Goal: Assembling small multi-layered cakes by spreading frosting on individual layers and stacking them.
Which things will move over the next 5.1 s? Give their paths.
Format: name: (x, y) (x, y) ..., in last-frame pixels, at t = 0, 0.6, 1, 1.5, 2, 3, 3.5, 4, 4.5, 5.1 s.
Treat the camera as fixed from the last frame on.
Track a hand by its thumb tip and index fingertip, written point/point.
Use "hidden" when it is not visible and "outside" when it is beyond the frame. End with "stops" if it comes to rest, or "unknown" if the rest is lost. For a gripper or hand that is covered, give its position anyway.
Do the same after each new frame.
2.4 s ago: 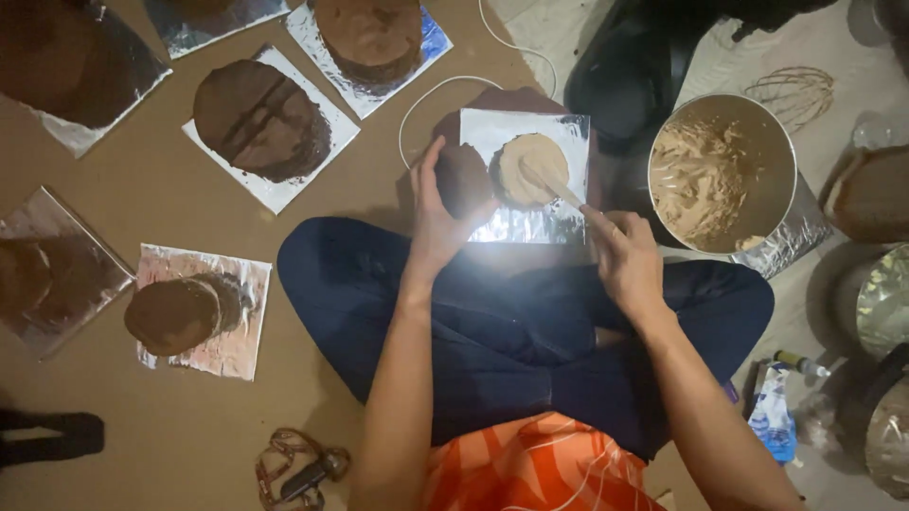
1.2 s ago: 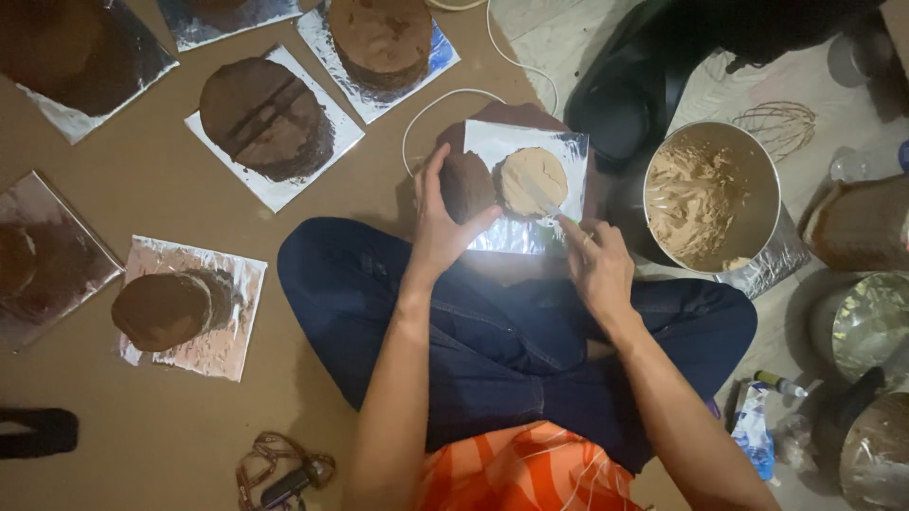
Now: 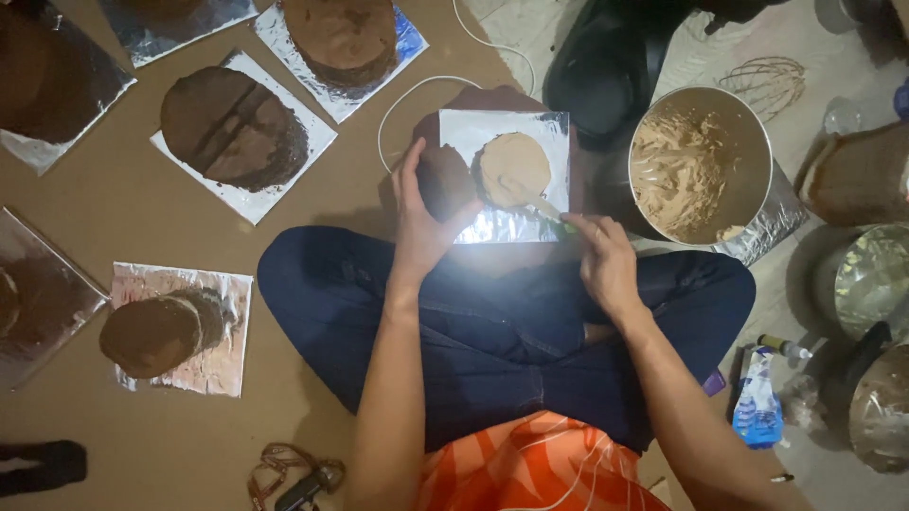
green-handled spatula: (548, 210) (533, 229) (555, 216) (535, 233) (536, 220) (539, 207) (546, 217) (572, 218) (598, 226) (597, 226)
chocolate cake layer: (445, 180) (446, 182) (444, 181) (447, 180) (448, 181) (449, 182) (445, 181) (451, 181) (522, 152) (533, 152)
left hand: (484, 205)/(421, 136) (485, 207)/(423, 139) (486, 205)/(423, 137) (487, 207)/(424, 138) (487, 208)/(426, 137) (490, 205)/(428, 136) (485, 207)/(423, 138) (478, 207)/(429, 134) (523, 188)/(525, 102) (514, 188)/(551, 106)
right hand: (587, 237)/(562, 216) (549, 263)/(544, 235) (567, 247)/(563, 221) (543, 251)/(539, 226) (557, 243)/(550, 220) (549, 233)/(543, 211) (557, 238)/(545, 213) (574, 248)/(581, 230) (597, 259)/(606, 235) (593, 260)/(606, 238)

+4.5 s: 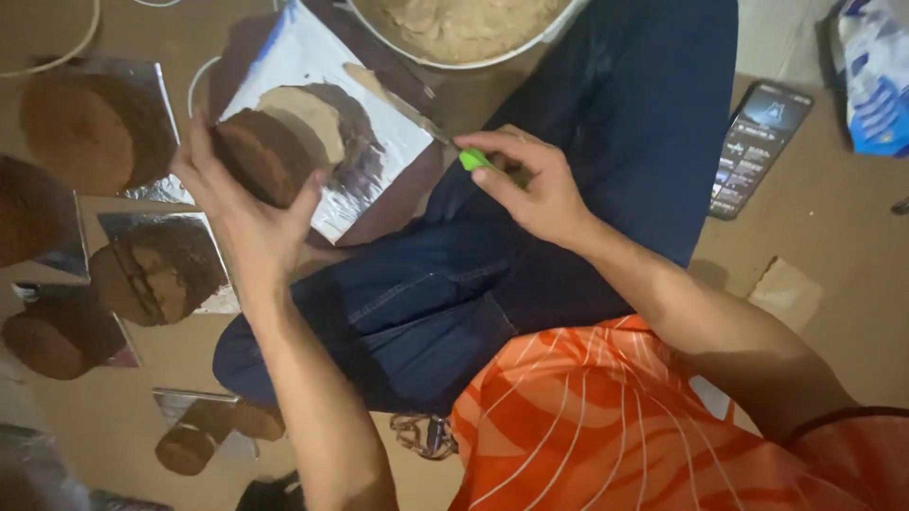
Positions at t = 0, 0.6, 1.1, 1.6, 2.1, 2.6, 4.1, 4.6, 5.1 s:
green-handled spatula: (443, 139) (433, 147) (438, 145) (437, 146) (431, 145) (427, 141) hidden outside (180, 6)
chocolate cake layer: (264, 156) (282, 140) (283, 132) (282, 143) (278, 142) (265, 143) (276, 89) stops
frosted cake on foil board: (327, 131) (327, 131) (327, 131) (327, 131) (327, 131) (327, 131) (327, 131) (236, 153) (256, 119)
round brown turntable: (391, 199) (391, 199) (391, 199) (391, 199) (391, 199) (391, 199) (247, 150) (183, 183) (161, 183)
left hand: (331, 170)/(200, 113) (334, 171)/(232, 85) (333, 163)/(231, 78) (286, 164)/(189, 114) (335, 173)/(212, 127) (305, 162)/(216, 127) (281, 193)/(241, 193) (226, 213)/(165, 199) (249, 207)/(224, 223)

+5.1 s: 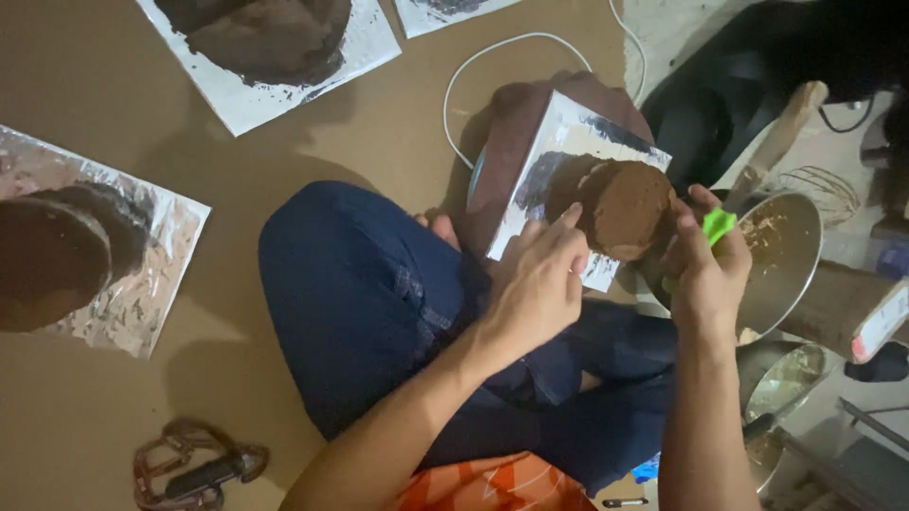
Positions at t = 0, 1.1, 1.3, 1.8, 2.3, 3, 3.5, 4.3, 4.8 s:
green-handled spatula: (741, 192) (676, 190) (645, 195) (780, 231) (766, 240) (711, 217) (674, 230) (645, 323) (637, 317)
frosted cake on foil board: (579, 193) (574, 191) (570, 199) (577, 217) (575, 205) (554, 196) (535, 180) (532, 198) (538, 202)
round brown turntable: (514, 135) (513, 133) (519, 137) (559, 308) (593, 281) (543, 275) (568, 263) (575, 251) (550, 268)
left hand: (572, 271)/(570, 272) (490, 209)/(486, 148) (490, 193)/(492, 143) (513, 205)/(505, 180) (518, 188)/(517, 139) (509, 189)/(506, 164) (495, 181)/(496, 141) (479, 212)/(488, 176) (480, 213)/(487, 185)
right hand: (691, 220)/(699, 193) (732, 206)/(728, 192) (707, 190)/(704, 183) (648, 224)/(662, 225) (628, 213)/(632, 206) (584, 223)/(596, 218) (567, 235)/(570, 212) (662, 348)/(659, 325) (643, 340)/(648, 325)

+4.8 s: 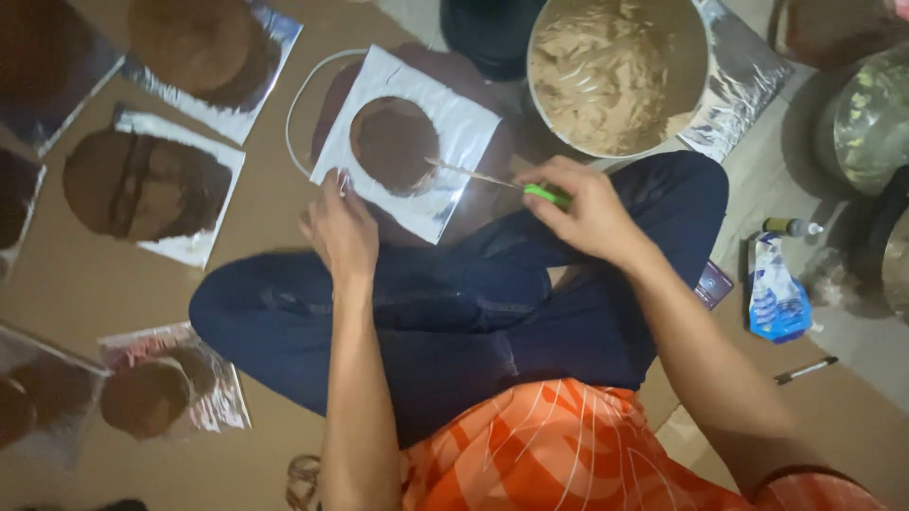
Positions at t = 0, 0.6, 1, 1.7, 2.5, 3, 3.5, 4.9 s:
green-handled spatula: (511, 185) (554, 125) (559, 101) (559, 99) (576, 135) stops
chocolate cake layer: (392, 139) (392, 139) (392, 139) (392, 139) (392, 139) (308, 48) hidden hidden
frosted cake on foil board: (403, 149) (402, 153) (397, 154) (399, 154) (398, 170) (347, 122) hidden hidden
left hand: (349, 196)/(338, 172) (349, 202)/(333, 178) (345, 202)/(332, 178) (347, 204)/(331, 179) (333, 190)/(320, 193) (250, 191)/(261, 186) unknown
right hand: (527, 201)/(522, 184) (583, 152)/(566, 127) (560, 134)/(566, 96) (557, 127)/(563, 91) (468, 216)/(469, 200) (456, 150)/(451, 87) unknown

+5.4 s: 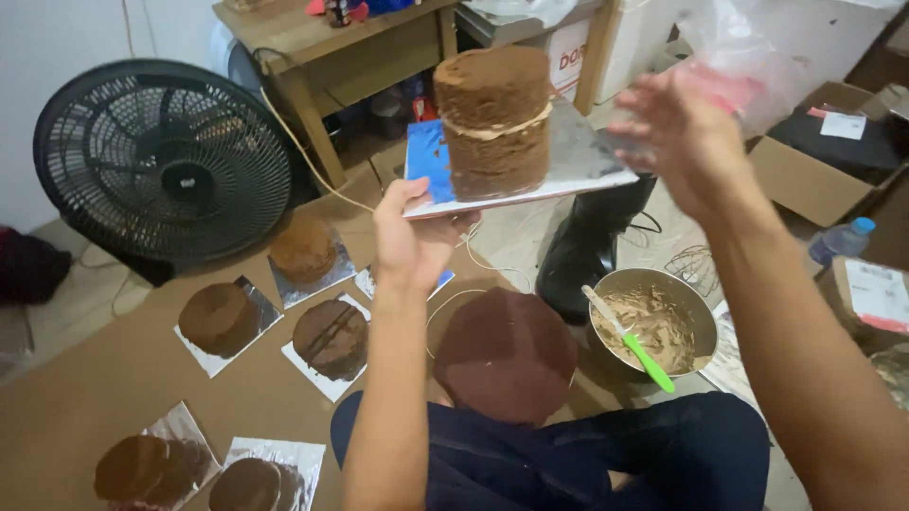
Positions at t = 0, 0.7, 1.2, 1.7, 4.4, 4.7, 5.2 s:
chocolate cake layer: (493, 89) (496, 101) (417, 197) outside hidden hidden hidden
frosted cake on foil board: (500, 160) (506, 168) (430, 234) outside hidden hidden hidden
left hand: (420, 184)/(447, 165) (425, 182)/(441, 173) (373, 287)/(359, 257) outside (504, 383)/(506, 362) (556, 387)/(555, 372) (719, 311)/(743, 298)
right hand: (682, 73)/(638, 85) (637, 135)/(591, 148) (492, 276)/(473, 235) (425, 334)/(410, 321) outside/(768, 506) outside outside/(869, 503)

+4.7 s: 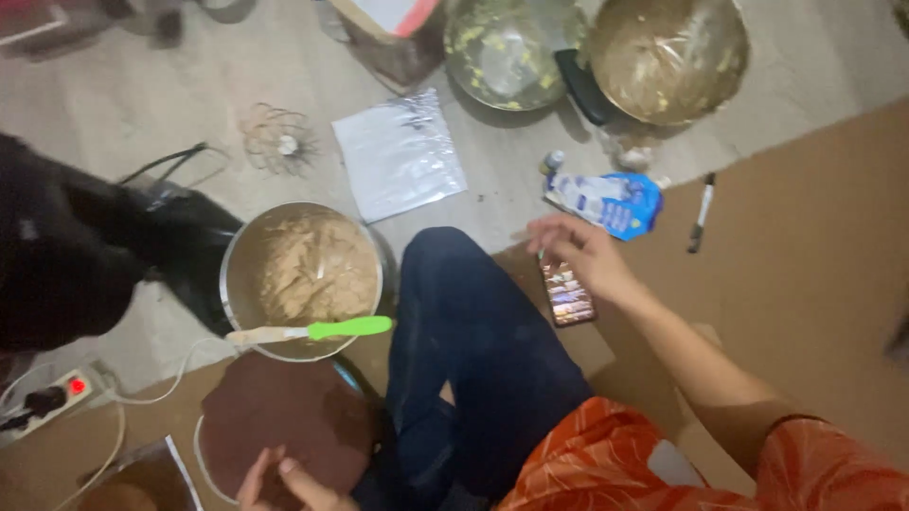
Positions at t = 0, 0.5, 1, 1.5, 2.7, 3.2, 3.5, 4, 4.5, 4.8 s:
green-handled spatula: (311, 331) (311, 331) (311, 331) (311, 331) (311, 331) (311, 331) (311, 331) (311, 331) (330, 331) (342, 305)
plain chocolate cake on foil board: hidden hidden hidden hidden hidden (227, 188) (236, 422) (288, 416) (276, 458) (278, 457)
left hand: (287, 462)/(268, 458) (195, 358)/(177, 334) outside outside outside outside outside outside/(301, 490) outside outside
right hand: (551, 245)/(531, 229) (539, 198)/(532, 183) (499, 142)/(497, 117) (517, 183)/(520, 151) (502, 170)/(501, 127) (503, 137)/(501, 118) (369, 435)/(349, 408) (349, 424)/(334, 392) (363, 346)/(335, 310) (379, 302)/(344, 283)

